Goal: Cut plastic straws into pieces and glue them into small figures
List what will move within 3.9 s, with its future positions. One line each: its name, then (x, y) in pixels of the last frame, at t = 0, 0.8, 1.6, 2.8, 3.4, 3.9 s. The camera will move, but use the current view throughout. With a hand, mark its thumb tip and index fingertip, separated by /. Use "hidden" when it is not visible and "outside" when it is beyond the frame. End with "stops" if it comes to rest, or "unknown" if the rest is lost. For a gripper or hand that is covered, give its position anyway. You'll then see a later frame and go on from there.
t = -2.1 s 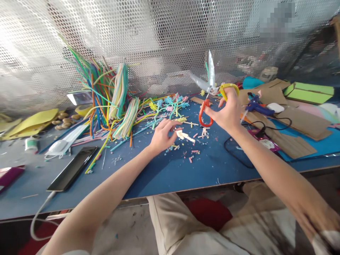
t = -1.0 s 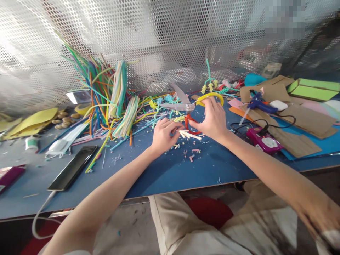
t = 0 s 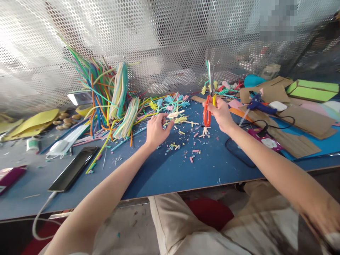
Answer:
scissors with red and yellow handles: (210, 96) (196, 114) (193, 119) stops
small cream branched straw figure: (174, 115) (166, 108) (167, 110) (169, 113) stops
left hand: (172, 122)/(168, 119) (160, 116)/(165, 118) (161, 119)/(165, 124) (166, 119)/(169, 121) stops
right hand: (207, 102)/(206, 102) (199, 125)/(203, 116) (198, 128)/(202, 121) (198, 128)/(201, 120) (197, 127)/(204, 124) (196, 129)/(207, 126)

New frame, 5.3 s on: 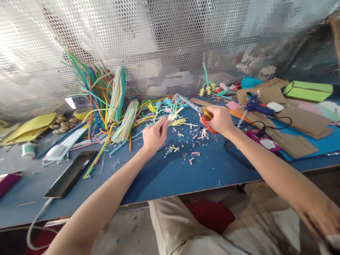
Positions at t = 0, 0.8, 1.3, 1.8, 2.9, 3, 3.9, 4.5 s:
scissors with red and yellow handles: (201, 113) (220, 113) stops
small cream branched straw figure: (174, 115) (185, 125) (185, 128) (185, 131) (185, 131) (185, 131) (185, 129) (185, 128)
left hand: (167, 122)/(168, 123) (176, 130)/(178, 127) (179, 131)/(180, 127) (180, 133)/(182, 131) (180, 134)/(181, 132) (180, 133)/(181, 132) (179, 131)/(179, 131) (178, 130)/(178, 131)
right hand: (202, 117)/(210, 119) (194, 126)/(190, 121) (193, 129)/(193, 131) (192, 129)/(189, 129) (191, 131)/(190, 134) (192, 130)/(190, 133) (195, 126)/(192, 129) (196, 124)/(195, 127)

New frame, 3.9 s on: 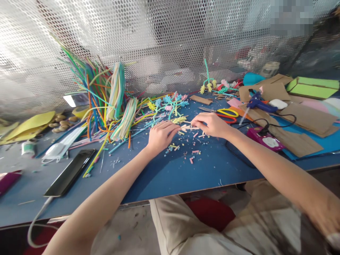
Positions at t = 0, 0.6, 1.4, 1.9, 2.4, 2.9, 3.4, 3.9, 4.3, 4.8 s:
right hand: (195, 124)/(193, 127) (197, 122)/(196, 125) (193, 127)/(193, 129) (197, 118)/(198, 121) (204, 107)/(203, 111) (198, 113)/(204, 120) (196, 115)/(200, 119) (199, 123)/(191, 121) (196, 126)/(194, 128) (195, 124)/(196, 126)

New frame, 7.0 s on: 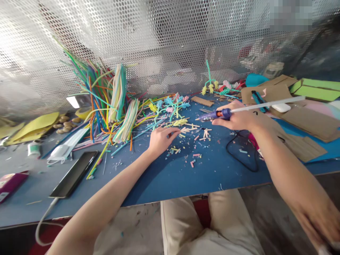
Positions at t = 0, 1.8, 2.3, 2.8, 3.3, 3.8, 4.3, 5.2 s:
blue hot glue gun: hidden (215, 123) (237, 104) (253, 100) (258, 109) stops

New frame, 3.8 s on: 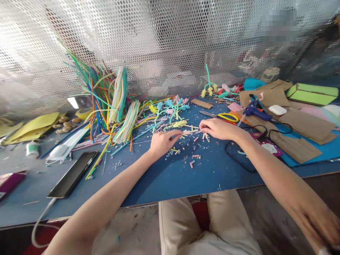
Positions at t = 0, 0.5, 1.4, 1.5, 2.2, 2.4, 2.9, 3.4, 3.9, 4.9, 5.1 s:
small cream branched straw figure: (189, 132) (188, 131) (187, 131) (187, 131) (187, 131) (187, 131) (188, 132) (189, 131) (187, 130) (191, 131) (193, 122)
left hand: (180, 136)/(181, 134) (180, 135)/(181, 134) (179, 135)/(181, 133) (179, 135)/(181, 134) (179, 136)/(182, 135) (179, 136)/(182, 134) (179, 136)/(183, 134) (178, 135)/(182, 134) (180, 135)/(179, 131) (182, 134)/(183, 133) (184, 125)/(185, 124)
right hand: (202, 129)/(203, 132) (195, 133)/(195, 129) (194, 129)/(191, 130) (193, 130)/(193, 130) (193, 131)/(195, 131) (193, 131)/(195, 132) (193, 133)/(194, 134) (195, 134)/(194, 130) (195, 130)/(195, 131) (218, 114)/(216, 111) (222, 123)/(223, 119)

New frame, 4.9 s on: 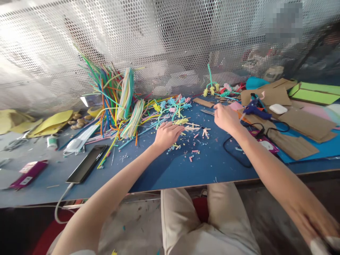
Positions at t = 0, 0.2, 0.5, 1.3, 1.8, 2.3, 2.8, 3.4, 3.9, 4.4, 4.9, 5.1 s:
scissors with red and yellow handles: (212, 113) (216, 115) (218, 116) (211, 113) (202, 100) (198, 105) (197, 111) (192, 113) (190, 116) (191, 118) (189, 118) (188, 119)
small cream branched straw figure: (191, 127) (193, 119) (195, 120) (183, 116) (183, 116) (183, 115) (183, 114) (180, 111) (179, 109) (178, 107) stops
left hand: (183, 130)/(183, 129) (185, 122)/(185, 121) (187, 123)/(188, 121) (176, 118)/(178, 117) (176, 118)/(177, 118) (177, 118)/(178, 118) (177, 118)/(178, 117) (175, 115)/(175, 112) (172, 114)/(175, 111) (172, 114)/(173, 111) stops
right hand: (217, 112)/(216, 109) (222, 121)/(223, 117) (221, 120)/(224, 116) (212, 119)/(220, 120) (202, 115)/(212, 112) (202, 117)/(212, 114) (201, 120)/(213, 119) (198, 123)/(210, 125) (197, 124)/(210, 126) (198, 123)/(210, 126) (198, 125)/(211, 126) (196, 127)/(209, 128)

